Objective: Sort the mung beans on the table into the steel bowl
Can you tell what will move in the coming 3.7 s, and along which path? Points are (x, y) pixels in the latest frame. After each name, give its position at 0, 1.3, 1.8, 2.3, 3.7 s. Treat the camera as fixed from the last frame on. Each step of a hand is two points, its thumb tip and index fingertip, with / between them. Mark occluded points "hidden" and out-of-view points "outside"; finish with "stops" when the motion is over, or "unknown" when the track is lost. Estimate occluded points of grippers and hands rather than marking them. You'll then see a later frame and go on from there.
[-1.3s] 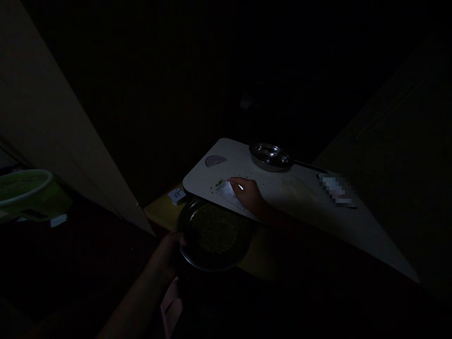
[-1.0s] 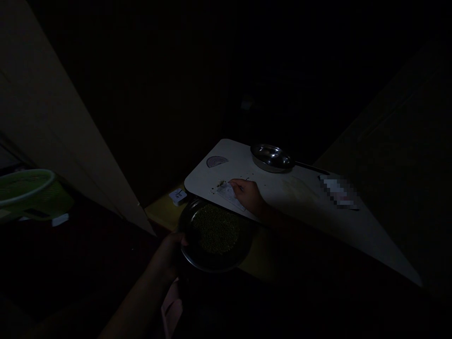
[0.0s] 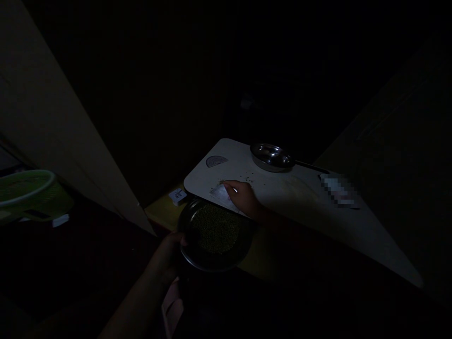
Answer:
small scatter of green mung beans: (220, 186) (219, 185) (223, 184) (226, 185) (231, 187)
right hand: (225, 186)/(217, 186) (221, 184)/(213, 184) (234, 183)/(228, 187) (239, 179)/(232, 180) (241, 192)/(234, 194)

